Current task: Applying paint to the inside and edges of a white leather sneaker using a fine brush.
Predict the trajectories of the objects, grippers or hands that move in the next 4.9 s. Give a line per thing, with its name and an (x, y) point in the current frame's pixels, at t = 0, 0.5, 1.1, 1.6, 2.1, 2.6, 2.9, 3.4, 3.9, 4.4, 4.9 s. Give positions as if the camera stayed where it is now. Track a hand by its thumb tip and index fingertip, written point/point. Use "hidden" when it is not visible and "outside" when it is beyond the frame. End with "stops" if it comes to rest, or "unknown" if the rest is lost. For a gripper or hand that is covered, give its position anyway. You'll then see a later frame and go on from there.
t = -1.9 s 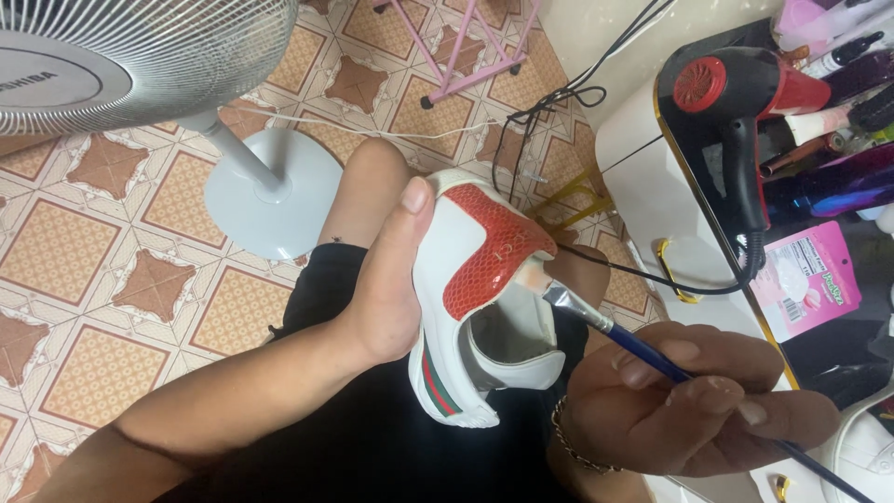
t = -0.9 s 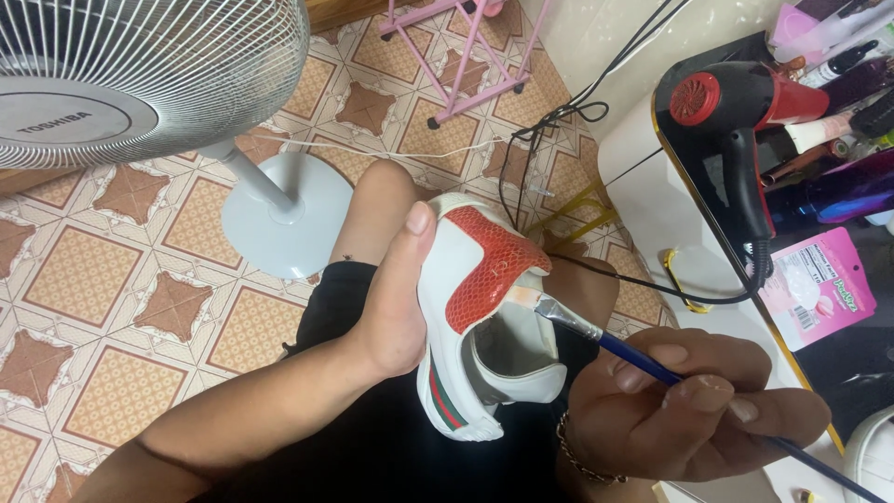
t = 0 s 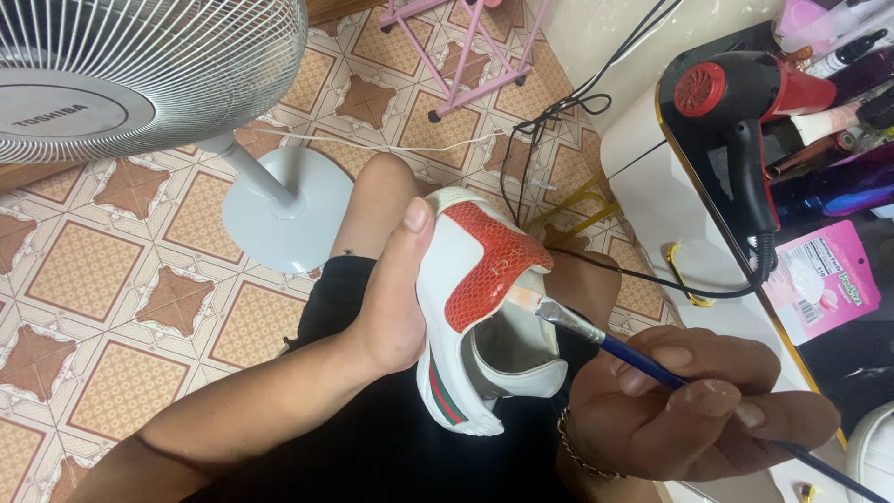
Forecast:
white leather sneaker with red heel: (486, 314) (484, 316) (485, 317) (482, 320) (416, 306) (403, 312) (407, 308) (404, 326) (450, 334) (462, 347) (460, 346)
blue-handled paintbrush: (673, 381) (668, 380) (670, 384) (661, 381) (665, 394) (856, 387) (848, 385) (855, 398) (771, 367) (584, 373) (588, 354)
left hand: (415, 197)/(515, 239) (412, 197)/(512, 238) (412, 201)/(497, 228) (412, 198)/(499, 230) (327, 185)/(413, 215) (343, 212)/(409, 224) (358, 210)/(414, 229) (347, 223)/(408, 235) (381, 208)/(456, 226) (402, 204)/(479, 237) (403, 207)/(481, 235)
right hand: (683, 350)/(726, 374) (656, 361)/(717, 356) (677, 356)/(717, 385) (663, 348)/(716, 379) (678, 397)/(711, 407) (841, 347)/(862, 374) (824, 336)/(839, 360) (835, 351)/(850, 378) (783, 378)/(785, 388) (564, 333)/(617, 350) (516, 293)/(558, 307)

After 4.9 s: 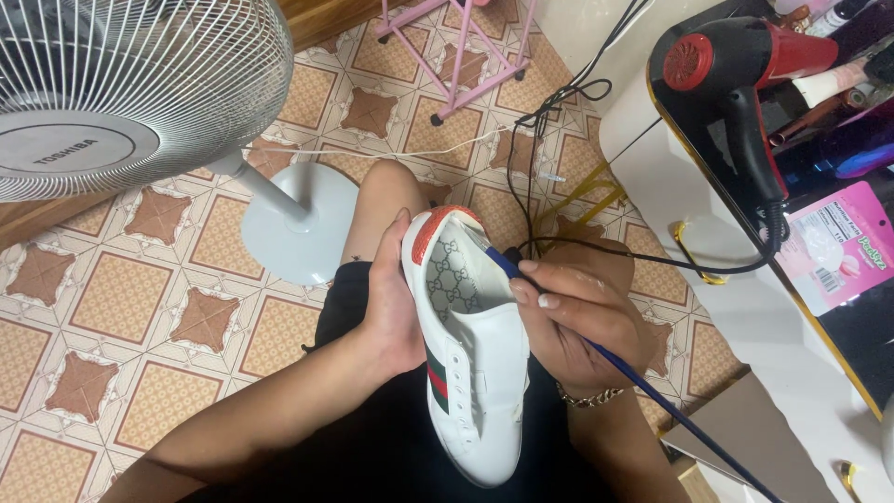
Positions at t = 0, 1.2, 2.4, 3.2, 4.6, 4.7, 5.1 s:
blue-handled paintbrush: (587, 340) (566, 340) (538, 343) (541, 349) stops
left hand: (402, 211)/(480, 232) (409, 217)/(487, 243) stops
right hand: (514, 285)/(553, 295) (489, 281)/(506, 282) (490, 308)/(521, 314) (491, 307)/(520, 317) (496, 300)/(516, 311) (493, 296)/(513, 310) (486, 301)/(509, 307)

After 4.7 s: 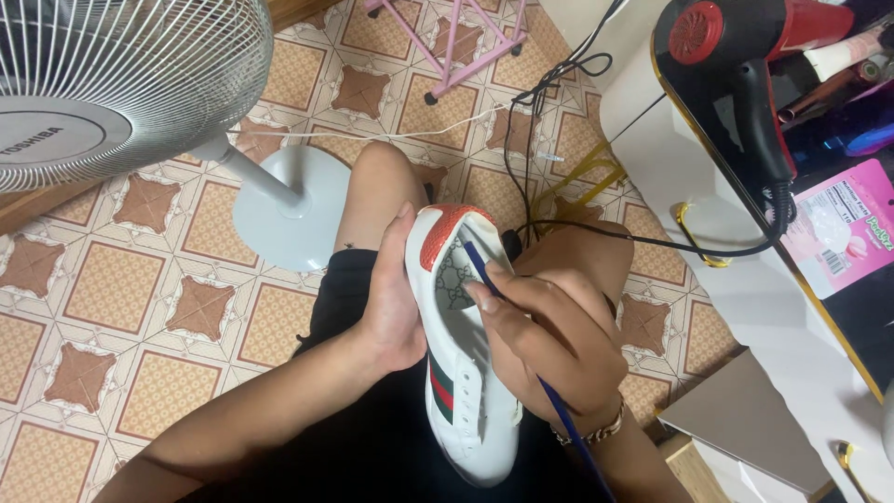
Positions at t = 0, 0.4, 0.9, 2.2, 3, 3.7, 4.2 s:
white leather sneaker with red heel: (464, 344) (462, 347) (462, 344) (453, 342) (417, 333) (456, 340) (471, 345)
blue-handled paintbrush: (528, 349) (533, 350) (530, 348) (772, 357) outside (879, 345) (602, 357)
left hand: (399, 207)/(484, 235) (401, 208)/(483, 235) (399, 208)/(484, 238) (380, 216)/(457, 231) (350, 231)/(400, 230) (376, 221)/(454, 238) (398, 212)/(486, 241)
right hand: (483, 291)/(503, 307) (475, 297)/(498, 304) (480, 295)/(501, 308) (769, 319)/(808, 347) (868, 274)/(880, 293) outside/(893, 353) (577, 350)/(623, 359)

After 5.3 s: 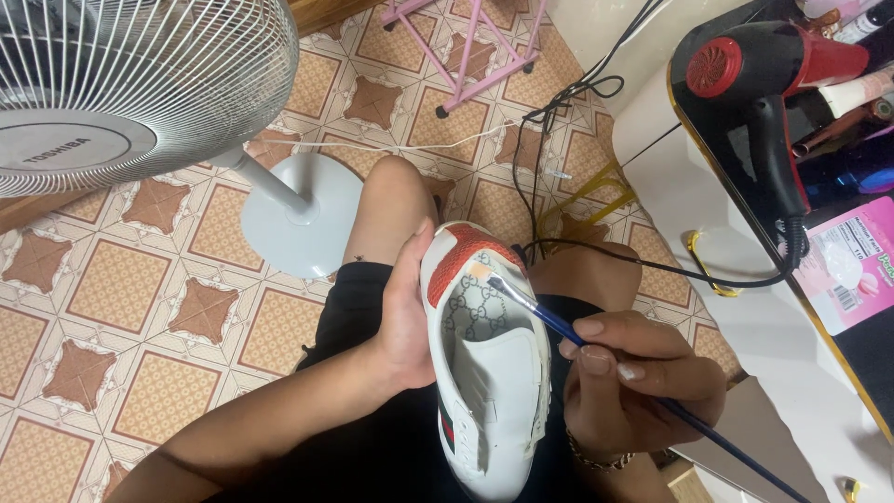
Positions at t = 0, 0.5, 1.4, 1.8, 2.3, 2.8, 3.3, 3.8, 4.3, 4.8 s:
blue-handled paintbrush: (622, 370) (622, 375) (602, 375) (588, 378) (574, 378) (566, 373) (566, 373) (573, 376) (580, 379) (577, 386)
right hand: (599, 346)/(637, 359) (607, 349)/(647, 364) (599, 367)/(642, 386) (578, 373)/(618, 394) (553, 369)/(599, 396) (547, 370)/(591, 398) (547, 369)/(594, 396) (558, 378)/(606, 406) (557, 378)/(611, 414) (566, 382)/(613, 417)

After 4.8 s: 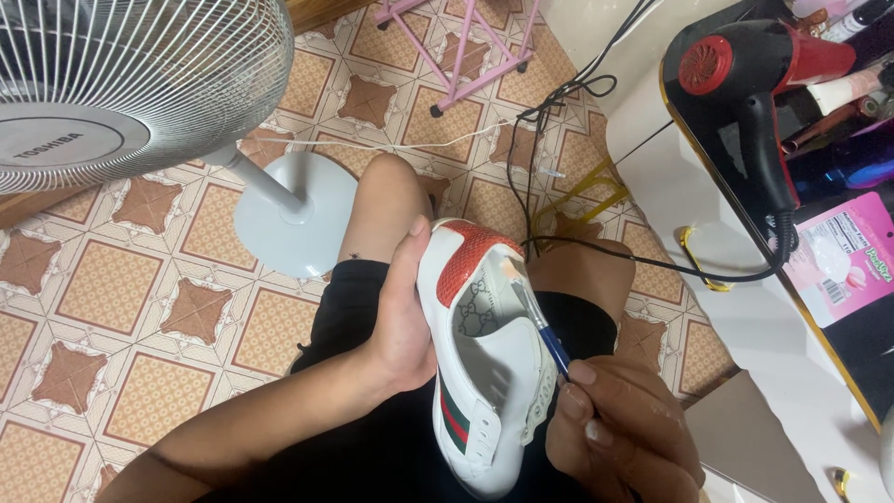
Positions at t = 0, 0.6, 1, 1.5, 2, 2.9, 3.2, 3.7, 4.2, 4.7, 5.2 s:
white leather sneaker with red heel: (482, 356) (445, 351) (449, 353) (453, 352) (494, 360) stops
blue-handled paintbrush: (573, 384) outside outside outside (661, 402) (595, 393) (587, 392) (576, 387) (573, 388) (581, 387) (582, 392)
left hand: (417, 224)/(503, 249) (374, 230)/(449, 248) (378, 229)/(452, 247) (382, 227)/(457, 246) (430, 223)/(516, 254) stops
right hand: (561, 381)/(609, 415) (875, 351)/(878, 382) (882, 301)/(888, 330) outside (680, 399)/(730, 431) (578, 394)/(634, 431) (570, 406)/(619, 425) (558, 396)/(614, 431) (552, 396)/(609, 433) (561, 393)/(615, 430) (563, 398)/(618, 436)

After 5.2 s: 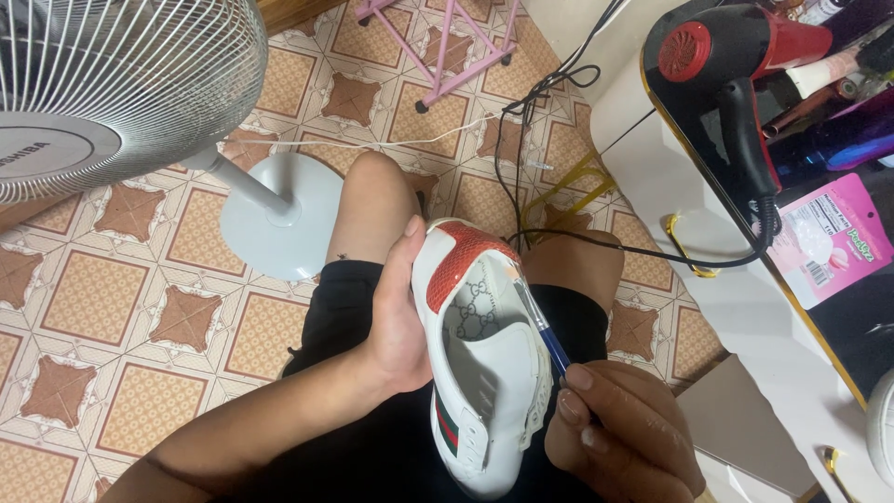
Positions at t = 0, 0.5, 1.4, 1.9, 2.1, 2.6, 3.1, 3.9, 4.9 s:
blue-handled paintbrush: (571, 381) (582, 379) (586, 384) (583, 391) (583, 379) (592, 383) (587, 377) (599, 383) (566, 384)
right hand: (553, 388)/(608, 423) (560, 387)/(616, 420) (573, 385)/(632, 423) (570, 390)/(635, 429) (569, 384)/(632, 423) (587, 382)/(640, 415) (576, 378)/(633, 413) (574, 357)/(625, 388) (523, 339)/(555, 369)

